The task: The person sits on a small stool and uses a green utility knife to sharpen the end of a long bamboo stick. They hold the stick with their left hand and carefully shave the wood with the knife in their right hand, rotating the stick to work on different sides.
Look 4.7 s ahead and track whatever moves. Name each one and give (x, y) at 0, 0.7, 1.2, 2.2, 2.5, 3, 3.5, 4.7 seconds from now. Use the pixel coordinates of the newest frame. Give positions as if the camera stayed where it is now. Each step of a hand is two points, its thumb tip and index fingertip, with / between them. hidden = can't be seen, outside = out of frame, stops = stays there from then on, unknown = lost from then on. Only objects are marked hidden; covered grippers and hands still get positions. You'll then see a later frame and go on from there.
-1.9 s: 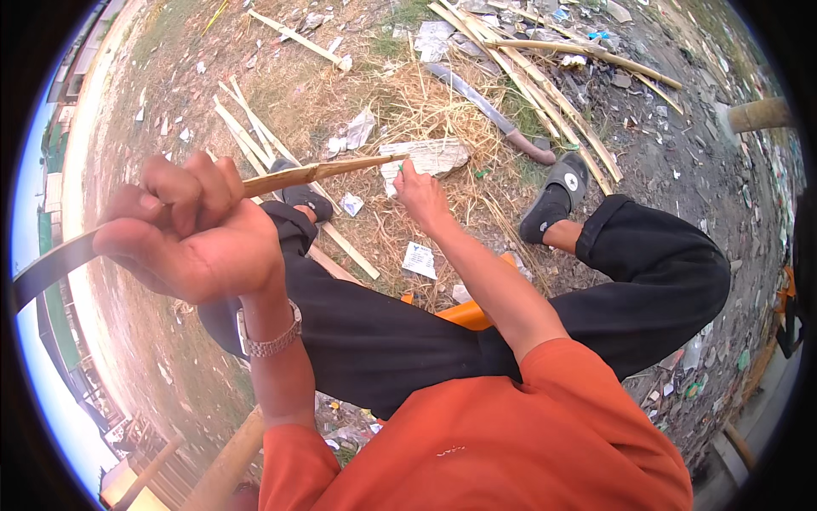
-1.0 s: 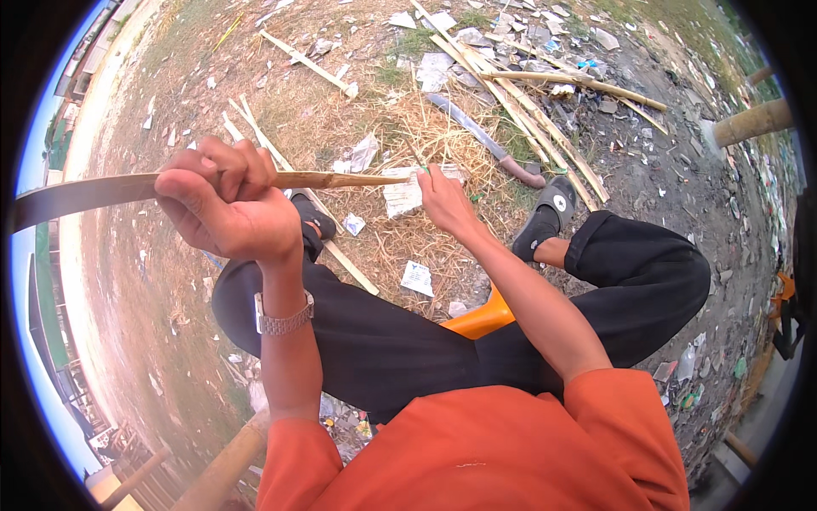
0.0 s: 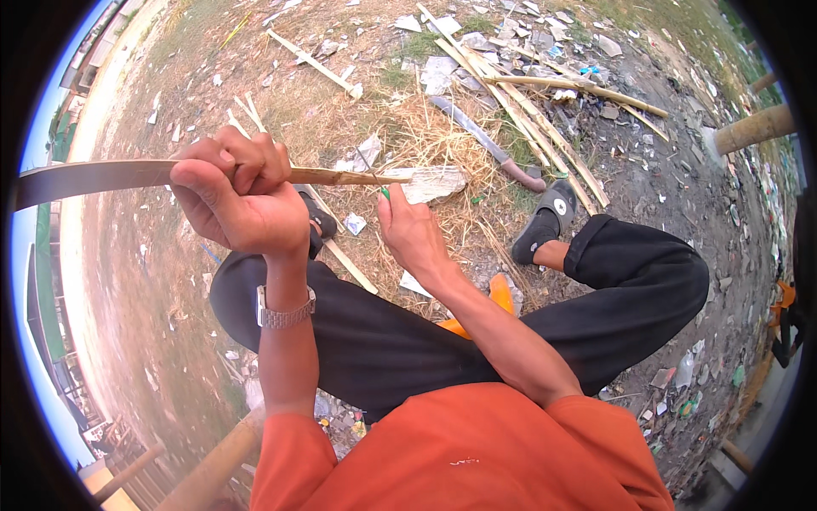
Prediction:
long bamboo stick: (296, 175) (296, 175) (273, 170) (276, 173) (285, 160) (290, 150) (284, 163) (306, 163)
green utility knife: (384, 193) (391, 189) (385, 179) (416, 189) (454, 219) (409, 172) (449, 212) (387, 194)
left hand: (171, 175)/(226, 164) (178, 171)/(229, 159) (164, 151)/(212, 159) (166, 147)/(216, 136) (180, 142)/(225, 136) (173, 129)/(227, 124) (173, 144)/(224, 140) (176, 166)/(233, 152)
right hand: (386, 203)/(397, 205) (389, 194)/(400, 199) (388, 187)/(399, 188) (420, 200)/(429, 200) (451, 220)/(460, 223) (405, 173)/(412, 183) (442, 204)/(458, 213) (385, 198)/(396, 202)

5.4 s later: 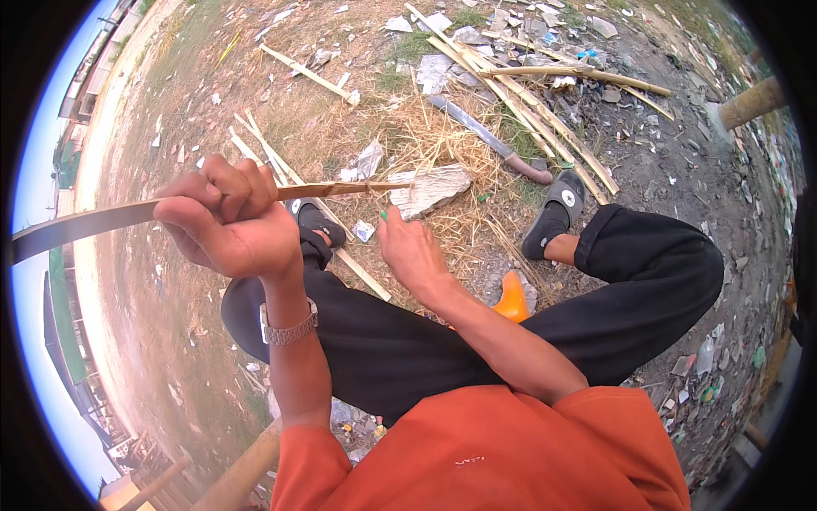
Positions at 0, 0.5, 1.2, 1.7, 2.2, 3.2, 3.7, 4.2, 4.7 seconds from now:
long bamboo stick: (283, 193) (280, 192) (283, 197) (282, 195) (277, 194) (267, 199) stops
green utility knife: (384, 215) (403, 216) (373, 209) (384, 200) (414, 201) (363, 203) (386, 209) (384, 208) (394, 203)
left hand: (155, 218)/(210, 197) (142, 220)/(205, 201) (150, 219)/(209, 201) (147, 212)/(208, 195) (148, 210)/(207, 197) (151, 206)/(196, 196) (148, 205)/(201, 199) (151, 207)/(200, 211) (151, 210)/(197, 212)
right hand: (384, 226)/(396, 227) (399, 222)/(415, 223) (372, 219)/(386, 221) (385, 209)/(395, 211) (414, 205)/(423, 209) (363, 218)/(377, 214) (385, 218)/(396, 216) (381, 215)/(392, 217) (395, 220)/(401, 219)

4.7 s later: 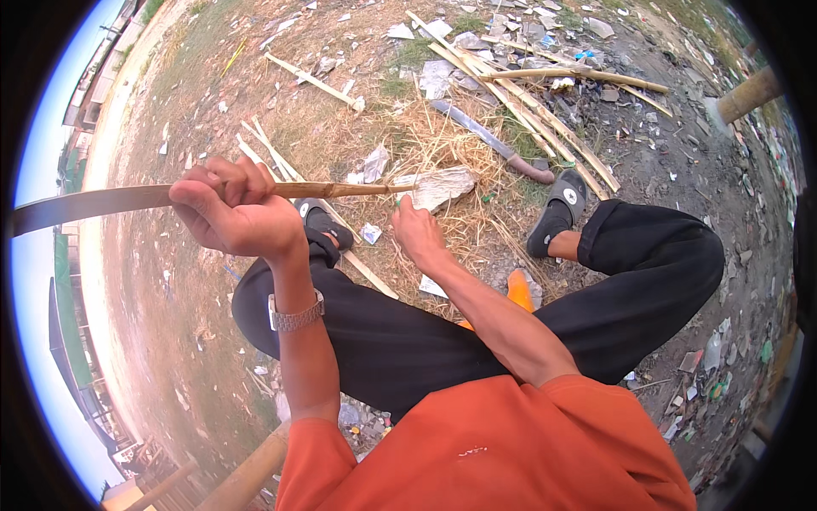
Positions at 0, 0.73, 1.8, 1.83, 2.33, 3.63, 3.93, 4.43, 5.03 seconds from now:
long bamboo stick: (281, 189) (284, 171) (294, 173) (293, 172) (304, 170) (281, 177) (272, 176) (268, 180) (280, 176)
green utility knife: (398, 203) (405, 216) (414, 208) (422, 218) (421, 204) (445, 225) (399, 169) (356, 197) (383, 203)
left hand: (171, 199)/(214, 203) (173, 164)/(218, 168) (174, 166)/(222, 175) (174, 166)/(223, 172) (180, 171)/(232, 159) (174, 171)/(219, 175) (166, 169)/(209, 175) (164, 177)/(207, 184) (169, 173)/(214, 179)
right hand: (400, 219)/(405, 219) (401, 219)/(407, 219) (412, 215)/(420, 215) (417, 216)/(425, 217) (421, 208)/(429, 209) (428, 195)/(432, 202) (393, 173)/(401, 181) (358, 206)/(371, 207) (382, 212)/(392, 212)

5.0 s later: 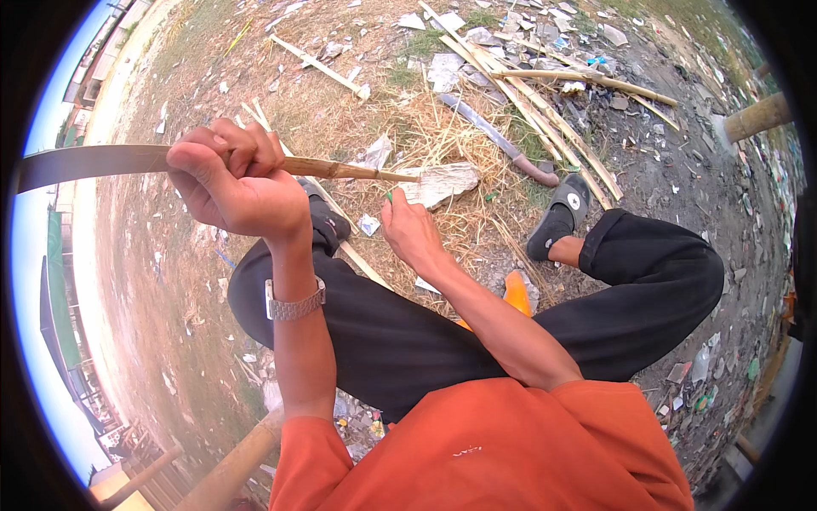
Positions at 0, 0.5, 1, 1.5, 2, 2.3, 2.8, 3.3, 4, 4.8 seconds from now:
long bamboo stick: (290, 165) (291, 165) (302, 159) (296, 161) (294, 173) (293, 179) (302, 169) (303, 172) (308, 185) (290, 161)
green utility knife: (389, 197) (404, 188) (426, 200) (460, 157) (369, 189) (378, 195) (389, 192) (392, 195) (399, 196) (410, 182)
left hand: (165, 156)/(216, 164) (169, 157)/(219, 155) (171, 158)/(226, 150) (173, 152)/(227, 149) (171, 159)/(231, 154) (169, 172)/(228, 163) (173, 157)/(235, 150) (169, 163)/(232, 155) (172, 168)/(235, 168) (169, 153)/(225, 148)
right hand: (388, 206)/(398, 207) (408, 196)/(416, 198) (424, 204)/(432, 205) (458, 166)/(466, 169) (368, 203)/(382, 203) (382, 209)/(395, 208) (389, 203)/(401, 206) (391, 203)/(404, 204) (397, 201)/(405, 202) (407, 185)/(413, 189)

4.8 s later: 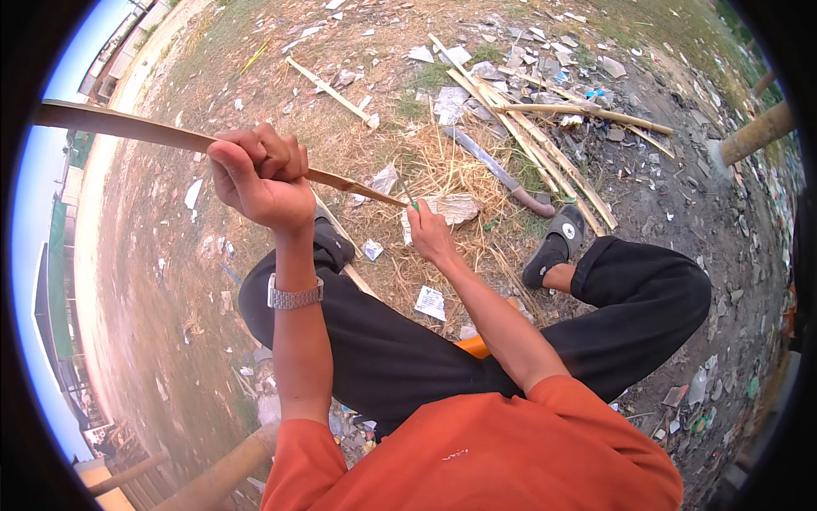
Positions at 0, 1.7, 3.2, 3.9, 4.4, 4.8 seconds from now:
long bamboo stick: (313, 175) (301, 172) (302, 179) (306, 190) (309, 195) (314, 193)
green utility knife: (414, 206) (450, 241) (382, 212) (391, 220) (384, 221) (370, 209)
left hand: (208, 154)/(255, 158) (189, 142)/(243, 145) (201, 144)/(252, 153) (201, 161)/(249, 178) (202, 172)/(247, 185) unknown
right hand: (411, 208)/(417, 212) (432, 215)/(431, 227) (376, 219)/(387, 222) (389, 233)/(401, 235) (381, 231)/(393, 233) (366, 220)/(379, 223)

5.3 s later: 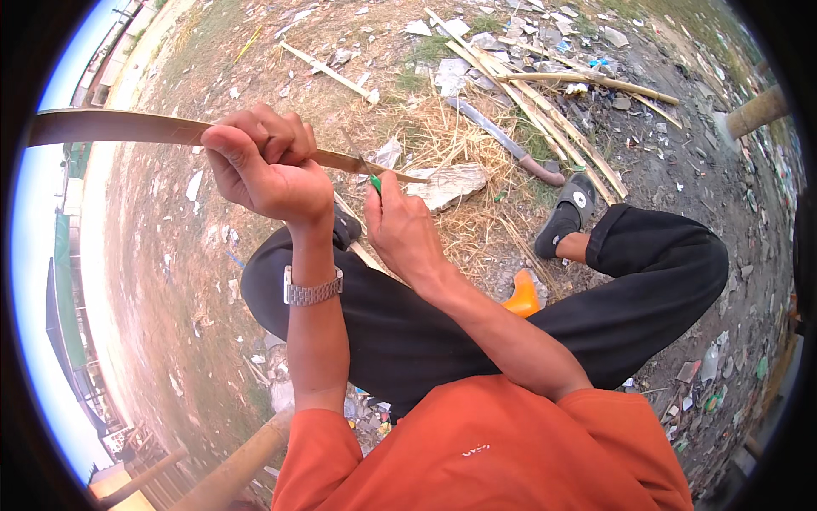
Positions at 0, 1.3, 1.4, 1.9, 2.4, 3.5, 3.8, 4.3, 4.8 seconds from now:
long bamboo stick: (320, 157) (329, 147) (324, 155) (332, 143) (329, 145) (314, 146) (318, 140) (312, 131) (285, 130)
green utility knife: (377, 184) (404, 183) (425, 194) (453, 189) (431, 173) (446, 184) (435, 173) (437, 185) (388, 194)
left hand: (201, 135)/(256, 155) (197, 122)/(256, 131) (194, 128)/(250, 139) (200, 112)/(257, 123) (198, 122)/(255, 134) (195, 128)/(245, 140) (198, 112)/(252, 121) (188, 111)/(244, 135) (189, 113)/(241, 115)
right hand: (372, 193)/(385, 197) (394, 195)/(407, 198) (407, 207)/(419, 212) (420, 208)/(429, 212) (415, 198)/(423, 201) (424, 186)/(429, 191) (441, 202)/(443, 199) (454, 221)/(461, 226) (536, 172)/(540, 160)

